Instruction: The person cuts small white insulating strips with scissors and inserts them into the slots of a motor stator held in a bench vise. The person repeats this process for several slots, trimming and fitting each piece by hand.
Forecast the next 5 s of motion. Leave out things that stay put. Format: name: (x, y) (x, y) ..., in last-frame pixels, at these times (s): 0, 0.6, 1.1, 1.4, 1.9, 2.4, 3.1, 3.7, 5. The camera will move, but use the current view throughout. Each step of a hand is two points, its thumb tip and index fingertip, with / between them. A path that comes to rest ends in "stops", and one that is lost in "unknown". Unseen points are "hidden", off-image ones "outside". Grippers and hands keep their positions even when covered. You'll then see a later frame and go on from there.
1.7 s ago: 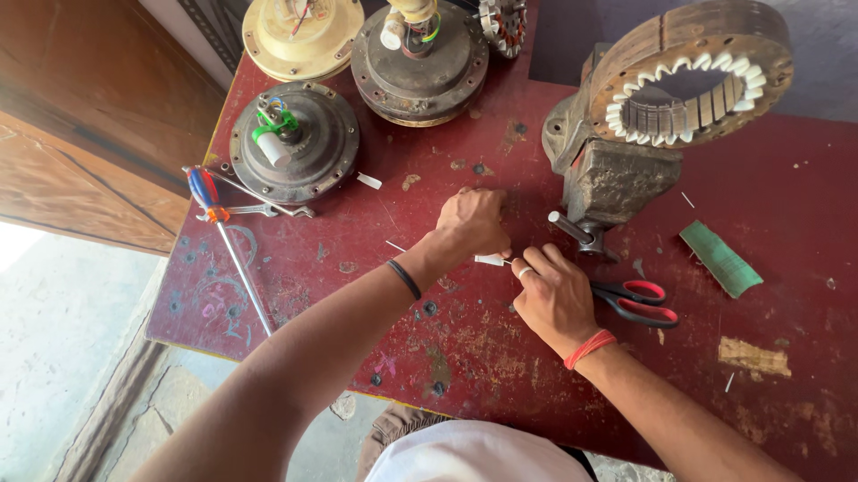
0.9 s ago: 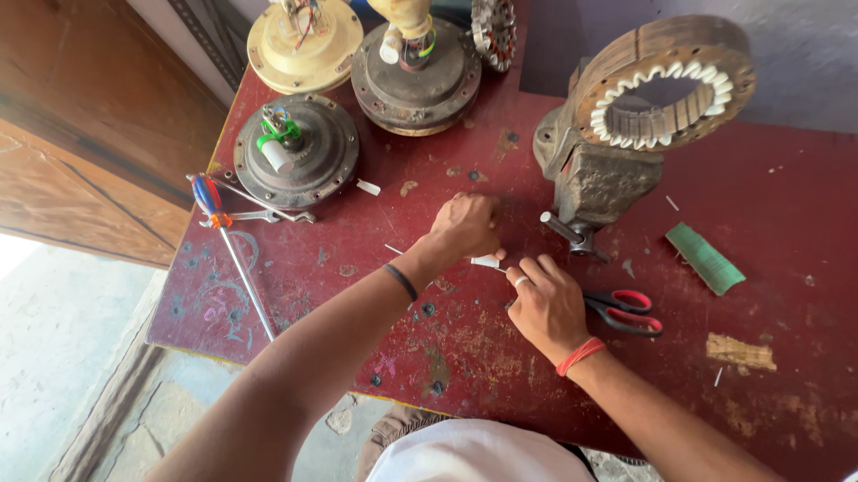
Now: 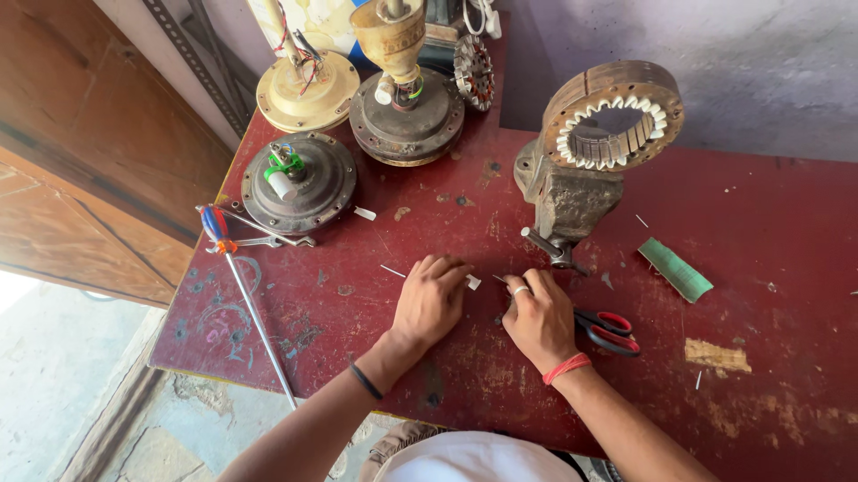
scissors with red and black handles: (579, 317) (574, 327) (562, 327) (558, 328) (564, 328) (560, 328) (578, 310) (560, 295) (567, 295)
left hand: (460, 284)/(469, 268) (476, 309)/(479, 280) (479, 313)/(482, 282) (482, 315)/(484, 287) (486, 312)/(485, 287) (487, 309)/(482, 286) (476, 292)/(462, 269) (475, 288)/(483, 259) (476, 288)/(483, 261)
right hand: (520, 297)/(512, 276) (500, 285)/(503, 285) (496, 297)/(497, 283) (491, 295)/(499, 286) (494, 290)/(501, 286) (491, 285)/(501, 282) (509, 284)/(500, 274) (503, 282)/(495, 266) (509, 283)/(497, 277)

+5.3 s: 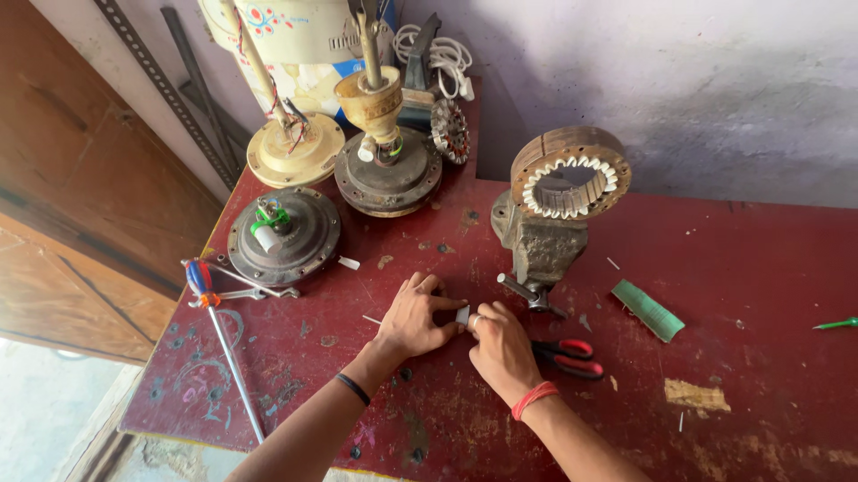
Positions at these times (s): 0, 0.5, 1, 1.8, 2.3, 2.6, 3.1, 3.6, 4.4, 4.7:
scissors with red and black handles: (539, 349) (664, 405) (673, 413) (621, 374) hidden hidden hidden hidden hidden hidden
small white insulating strip: (463, 316) (453, 312) (443, 282) (469, 153) (486, 146) (509, 182) (526, 187) (529, 194) (537, 206) (536, 193)
left hand: (457, 331)/(463, 305) (456, 327)/(449, 300) (446, 283)/(446, 270) (459, 157)/(459, 146) (480, 160)/(479, 151) (496, 191)/(499, 185) (516, 199)/(518, 188) (525, 202)/(516, 188) (525, 207)/(512, 203) (531, 207)/(520, 189)
right hand: (485, 338)/(476, 336) (602, 350)/(595, 342) (613, 349)/(616, 341) (607, 365)/(608, 355) (599, 299)/(610, 291) (521, 203)/(535, 172) (539, 195)/(545, 187) (548, 196)/(554, 196) (546, 201)/(582, 188) (547, 201)/(554, 180)

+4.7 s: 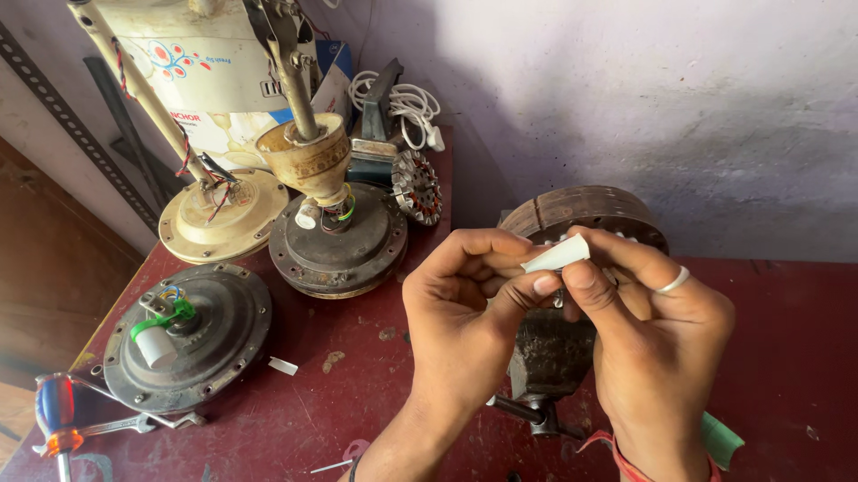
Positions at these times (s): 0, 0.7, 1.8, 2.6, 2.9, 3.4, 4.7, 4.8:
small white insulating strip: (558, 254) (574, 267) (576, 293) (630, 304) (622, 293) (622, 291) (617, 300) (617, 299)
left hand: (550, 276)/(530, 248) (566, 287)/(570, 261) (557, 300)/(564, 269) (584, 320)/(527, 203) (576, 310)/(530, 210) (577, 303)/(534, 213) stops
right hand: (576, 268)/(583, 234) (592, 268)/(587, 265) (588, 306)/(589, 277) (635, 308)/(645, 306) (632, 295)/(639, 290) (629, 294)/(633, 291) (622, 307)/(635, 293) (614, 308)/(628, 297)

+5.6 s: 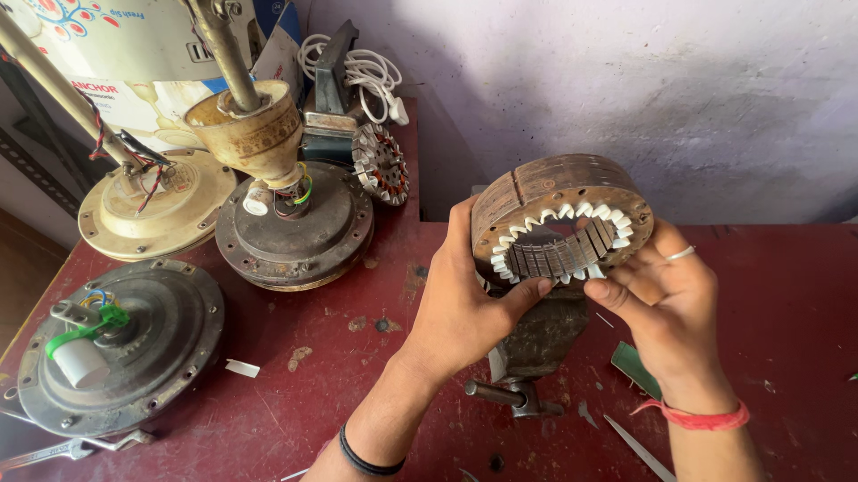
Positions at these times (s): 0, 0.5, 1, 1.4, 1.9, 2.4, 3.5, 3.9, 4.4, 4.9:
left hand: (549, 283)/(506, 198) (550, 283)/(504, 195) (552, 282)/(507, 198) (551, 281)/(507, 195) (550, 280)/(505, 196) (551, 281)/(507, 194) (551, 289)/(512, 197) (549, 284)/(514, 199) (524, 261)/(499, 197) (367, 379)/(345, 305)
right hand: (587, 276)/(612, 206) (586, 268)/(621, 207) (591, 267)/(618, 212) (588, 270)/(614, 204) (596, 274)/(611, 204) (593, 266)/(615, 201) (588, 261)/(605, 211) (566, 350)/(573, 322) (550, 345)/(539, 329) (562, 330)/(551, 310)

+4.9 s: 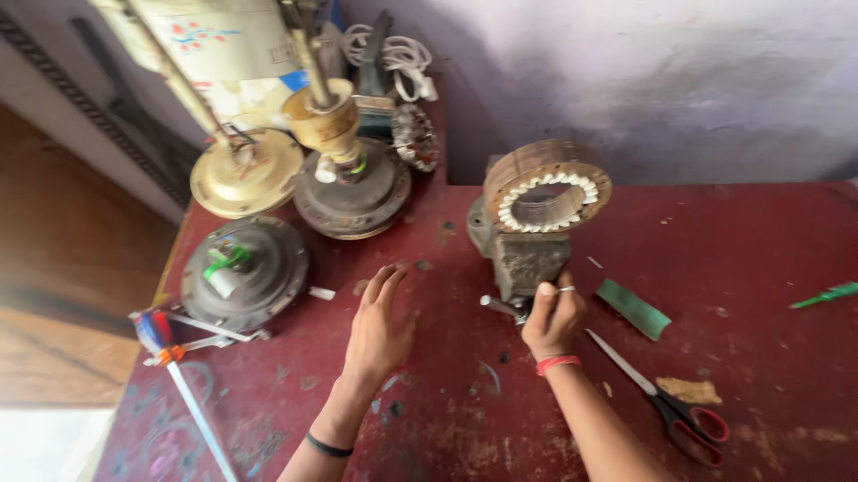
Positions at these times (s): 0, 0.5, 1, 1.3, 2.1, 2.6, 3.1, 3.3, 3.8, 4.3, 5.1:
scissors with red and black handles: (652, 391) (652, 391) (652, 391) (658, 398) (626, 407) (602, 428) (590, 415) (573, 385) (564, 391) (562, 390) (565, 398)
small white insulating strip: (322, 292) (353, 310) (384, 329) (465, 340) (481, 356) (460, 364) (469, 368) (466, 367) stops
left hand: (415, 314)/(401, 266) (385, 316)/(365, 286) (389, 326)/(396, 305) (461, 342)/(464, 319) (468, 350)/(474, 328) (459, 359)/(452, 332) (474, 366)/(455, 338) (475, 361)/(458, 336) (474, 364)/(454, 330) (469, 364)/(459, 329) (472, 345)/(467, 325)
right hand: (544, 284)/(542, 272) (551, 299)/(552, 309) (567, 343)/(575, 328) (586, 370)/(576, 349) (550, 379)/(547, 375) (516, 379)/(511, 361) (508, 382)/(504, 374) (501, 382)/(494, 371) (493, 379)/(481, 370) (507, 391)/(481, 365) (505, 393)/(483, 370)

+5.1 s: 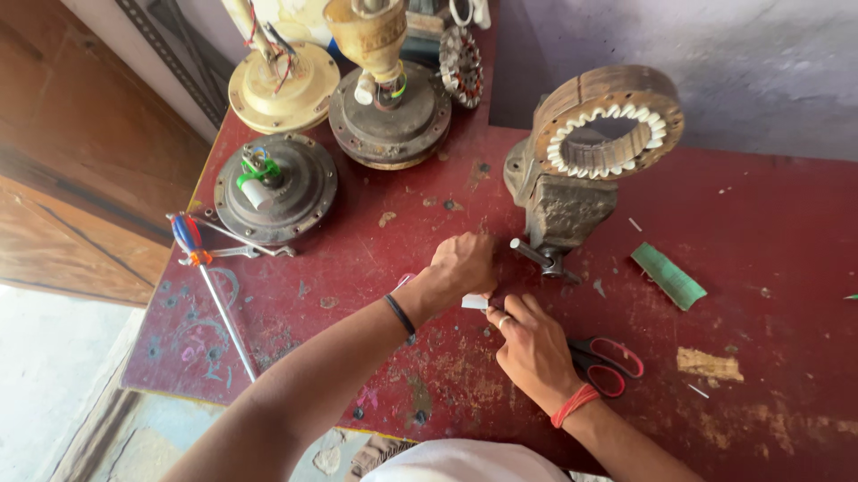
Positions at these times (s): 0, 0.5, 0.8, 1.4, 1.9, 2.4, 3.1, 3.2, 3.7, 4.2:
scissors with red and black handles: (571, 347) (586, 346) (580, 337) (576, 335) (574, 351) (585, 333) (573, 349) (572, 351) (571, 355) (578, 355)
right hand: (513, 335)/(493, 311) (510, 319)/(505, 308) (515, 320)/(500, 305) (514, 319)/(499, 309) (518, 333)/(497, 313) (516, 319)/(511, 308) (520, 341)/(493, 308) (519, 343)/(495, 309) stops

